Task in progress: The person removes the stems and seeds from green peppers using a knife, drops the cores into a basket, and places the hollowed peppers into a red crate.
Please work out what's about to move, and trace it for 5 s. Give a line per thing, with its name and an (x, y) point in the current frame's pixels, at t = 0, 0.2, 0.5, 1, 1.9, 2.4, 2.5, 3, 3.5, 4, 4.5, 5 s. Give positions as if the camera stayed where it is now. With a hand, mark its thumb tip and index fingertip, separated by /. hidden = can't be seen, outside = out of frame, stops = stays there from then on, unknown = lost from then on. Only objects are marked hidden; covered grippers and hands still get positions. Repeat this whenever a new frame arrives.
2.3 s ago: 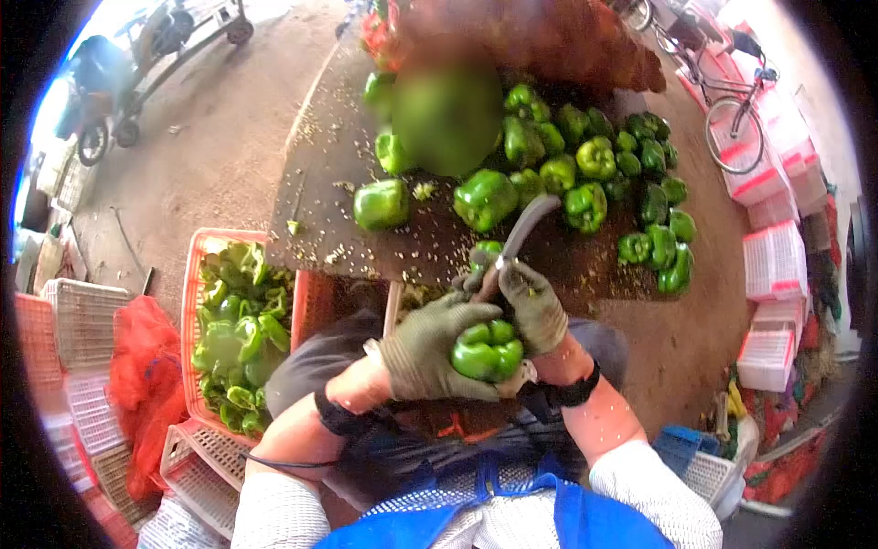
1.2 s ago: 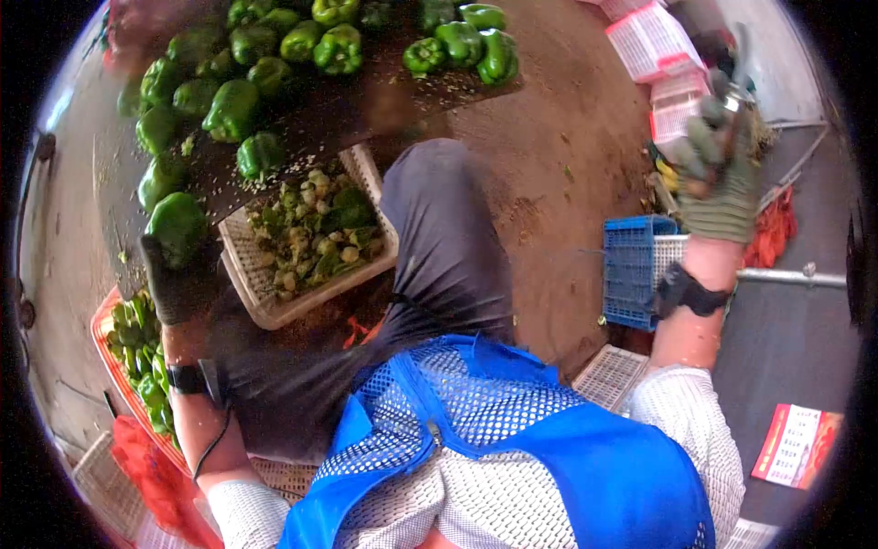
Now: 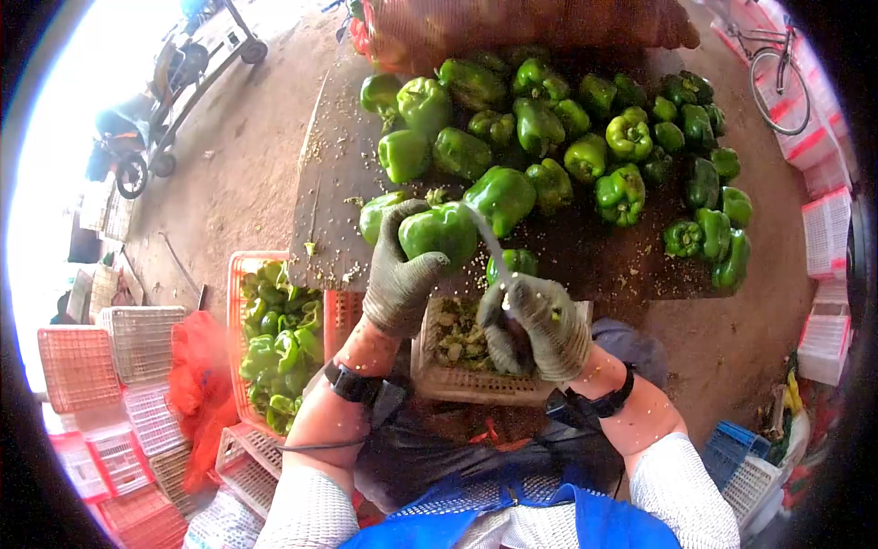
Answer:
curved knife with wooden handle: (497, 261) (488, 267) (478, 275) (525, 254) (547, 251) (513, 235) (512, 243) (612, 217) (548, 254) (541, 250) (516, 274) (534, 271)
green bell pepper: (439, 235) (456, 244) (436, 237) (427, 266) (507, 276) (489, 260) (485, 265) (571, 256) (508, 296) (514, 268) (500, 304) (510, 300)
left hand: (446, 253)/(425, 203) (478, 277)/(442, 198) (466, 265)/(411, 193) (378, 229)/(435, 233) (467, 217)/(518, 250) (446, 216)/(470, 216) (440, 211)/(482, 219) (341, 203)/(397, 197) (289, 292)/(271, 271) (502, 325)/(499, 276) (516, 339)/(527, 313) (503, 332)/(516, 312)
right hand: (511, 282)/(487, 321) (505, 285)/(492, 326) (486, 311)/(465, 327) (493, 310)/(497, 270) (504, 316)/(523, 248) (484, 286)/(493, 238) (486, 286)/(499, 236) (587, 268)/(568, 221) (535, 310)/(510, 264) (509, 289)/(511, 254) (489, 326)/(491, 283) (500, 323)/(505, 282)

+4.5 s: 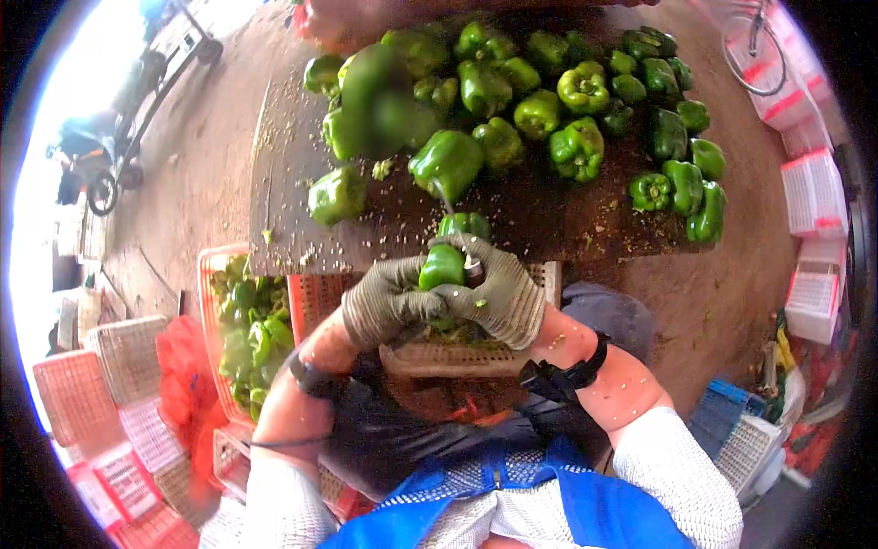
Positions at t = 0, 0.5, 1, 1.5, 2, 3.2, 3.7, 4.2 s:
curved knife with wooden handle: (460, 236) (478, 231) (470, 245) (480, 225) (474, 217) (423, 256) (462, 253) (483, 243)
green bell pepper: (443, 269) (457, 265) (454, 289) (474, 338) (455, 268) (322, 300) hidden hidden
light green bell pepper: (338, 195) (338, 195) (338, 195) (338, 195) (338, 195) (338, 195) (338, 195) (361, 221)
left hand: (458, 304)/(473, 276) (451, 299)/(466, 277) (460, 340)/(475, 293) (462, 348)/(482, 350) (450, 291)/(457, 272) (380, 333)/(295, 253) (304, 274)/(247, 216) (375, 243)/(353, 178)
right hand: (435, 293)/(435, 248) (447, 289)/(451, 247) (450, 314)/(444, 269) (453, 270)/(454, 262) (448, 289)/(457, 244) (419, 299)/(395, 281) (439, 290)/(432, 282) (459, 294)/(446, 286)

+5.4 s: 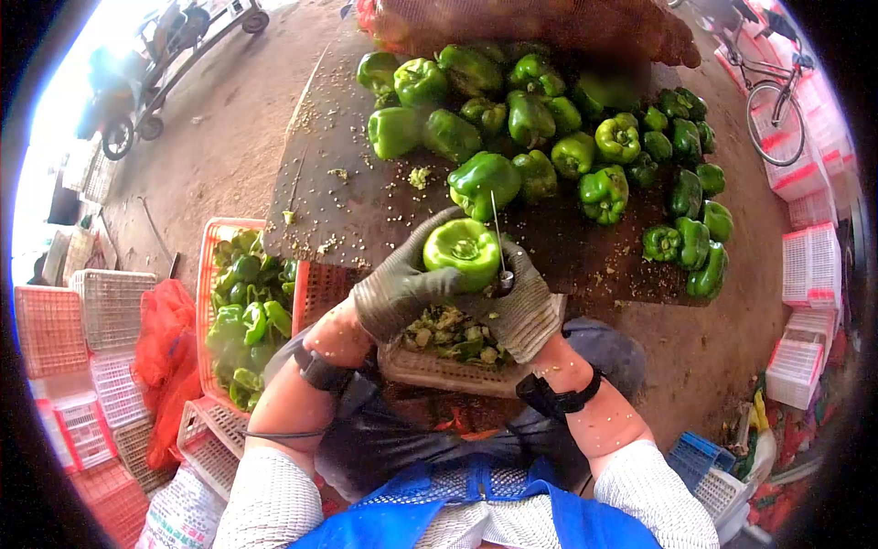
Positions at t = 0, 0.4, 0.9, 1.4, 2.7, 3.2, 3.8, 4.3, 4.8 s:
curved knife with wooden handle: (499, 250) (509, 234) (517, 242) (524, 250) (518, 254) (518, 234) (502, 222) (532, 256) (558, 241)
light green bell pepper: (461, 254) (457, 252) (478, 265) (489, 308) (502, 305) (494, 277) (472, 275) hidden hidden
green pepper half: hidden hidden hidden (412, 259) (414, 199) (414, 199) (414, 199) (414, 199) (417, 178)
left hand: (462, 263)/(467, 218) (457, 229)/(465, 222) (487, 241)/(491, 239) (400, 213)/(442, 235) (495, 313)/(509, 312) (471, 280)/(473, 258) (443, 319)/(454, 291) (265, 293)/(262, 283) (437, 202)/(444, 184)
right hand: (452, 300)/(484, 243) (458, 288)/(485, 229) (477, 291)/(482, 235) (496, 315)/(482, 269) (487, 346)/(481, 259) (474, 283)/(481, 249) (530, 264)/(474, 254) (524, 288)/(484, 259) (523, 273)/(520, 244)

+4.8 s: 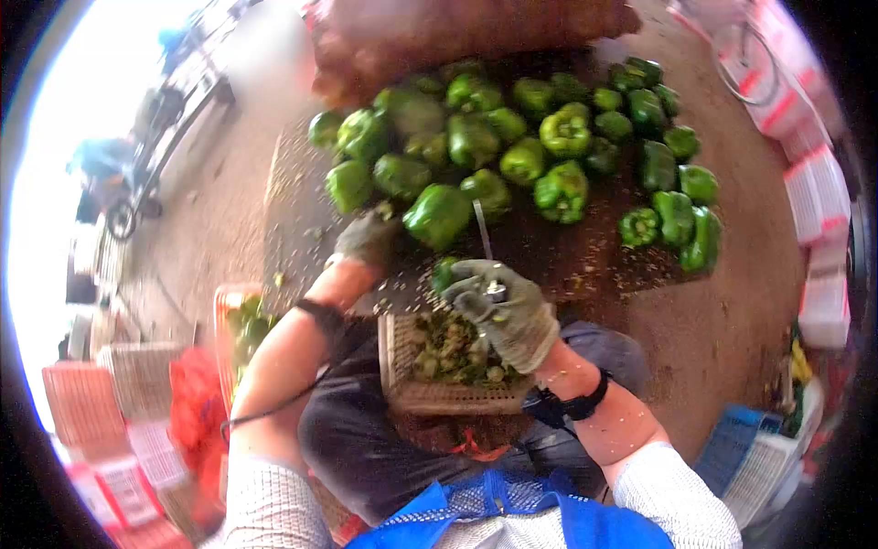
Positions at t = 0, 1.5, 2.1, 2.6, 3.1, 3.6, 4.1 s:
curved knife with wooden handle: (490, 261) (449, 269) (460, 273) (439, 266) (440, 260) (495, 279) (518, 253)
green pepper half: (377, 224) (417, 306) (455, 321) (431, 322) (430, 294) (213, 319) hidden
left hand: (397, 243)/(402, 224) (444, 333)/(448, 302) (460, 348)/(473, 328) (415, 381)/(432, 355) (438, 340)/(419, 309) (216, 320)/(217, 325) (264, 309)/(262, 305)
right hand: (455, 299)/(455, 272) (429, 314)/(421, 283) (441, 332)/(438, 289) (423, 310)/(417, 286) (441, 282)/(421, 269) (487, 290)/(457, 267) (493, 266)/(477, 252)

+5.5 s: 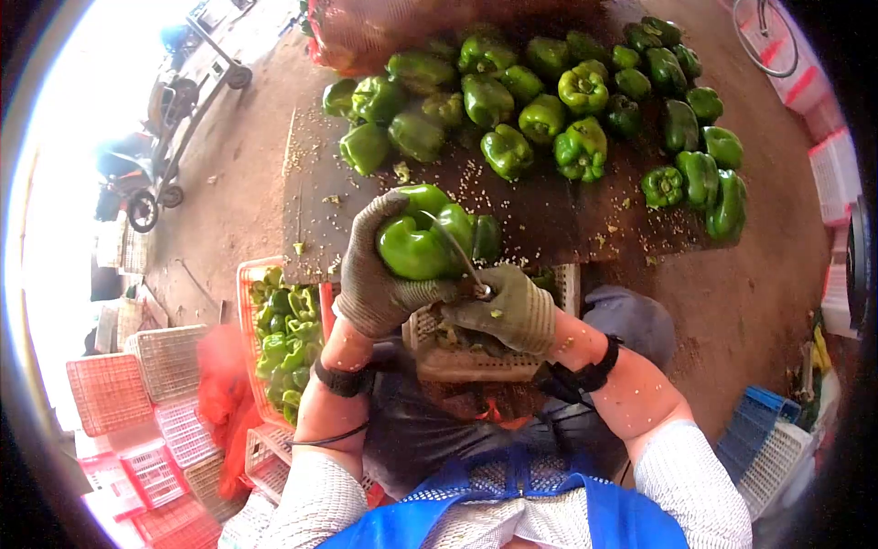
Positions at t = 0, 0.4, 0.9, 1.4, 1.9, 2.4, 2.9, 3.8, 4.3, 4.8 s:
curved knife with wooden handle: (464, 261) (426, 280) (426, 284) (454, 245) (478, 220) (490, 218) (490, 217) (486, 226) (545, 173) (525, 181)
large green bell pepper: (424, 233) (377, 220) (350, 209) (412, 267) (447, 255) (452, 235) (455, 250) (456, 272) (514, 236) (496, 239)
left hand: (458, 292)/(401, 199) (352, 234)/(341, 190) (281, 213)/(330, 183) (356, 225)/(412, 235) (454, 309)/(421, 218) (412, 214)/(429, 185) (465, 289)/(435, 206) (422, 312)/(422, 235) (349, 222)/(365, 202) (262, 303)/(247, 295)
right hand: (445, 317)/(441, 302) (400, 319)/(397, 311) (414, 317)/(416, 315) (415, 314)/(440, 226) (442, 302)/(461, 207) (446, 282)/(471, 190) (456, 284)/(466, 208) (454, 300)/(443, 234) (504, 236)/(491, 218) (482, 251)/(475, 219)

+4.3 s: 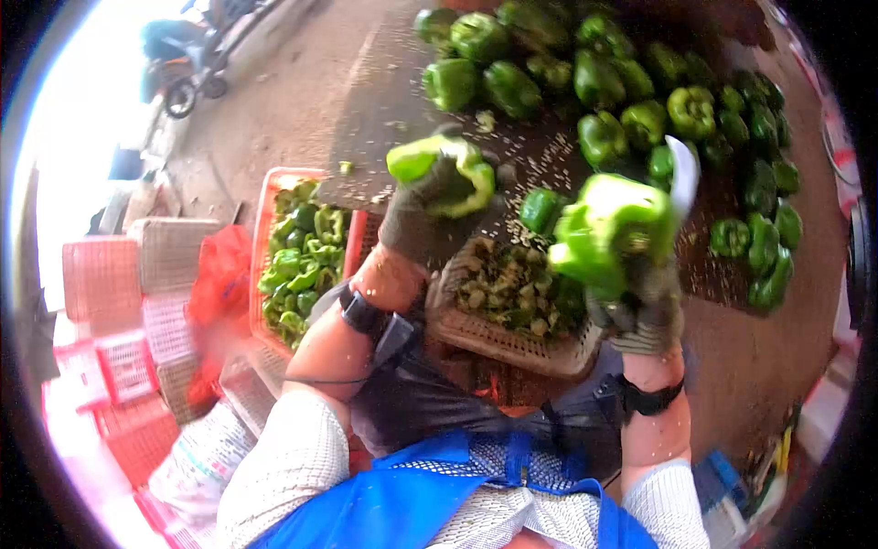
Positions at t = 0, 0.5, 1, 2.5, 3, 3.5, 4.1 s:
curved knife with wooden handle: (680, 192) (660, 191) (613, 211) (617, 179) (613, 194) (625, 207) (554, 232)
large green bell pepper: (615, 236) (587, 237) (558, 239) (563, 223) (556, 235) (573, 234) (524, 247)
left hand: (441, 156)/(463, 140) (289, 216)/(274, 203) (542, 240)/(536, 230) (426, 157)/(436, 152) (319, 198)/(304, 178) (560, 297)/(570, 215) (541, 299)/(556, 274)
right hand: (622, 238)/(606, 211) (591, 243)/(584, 204) (560, 268)/(570, 194) (556, 239)/(564, 206) (557, 254)/(565, 195) (563, 253)/(581, 193) (510, 288)/(528, 210)

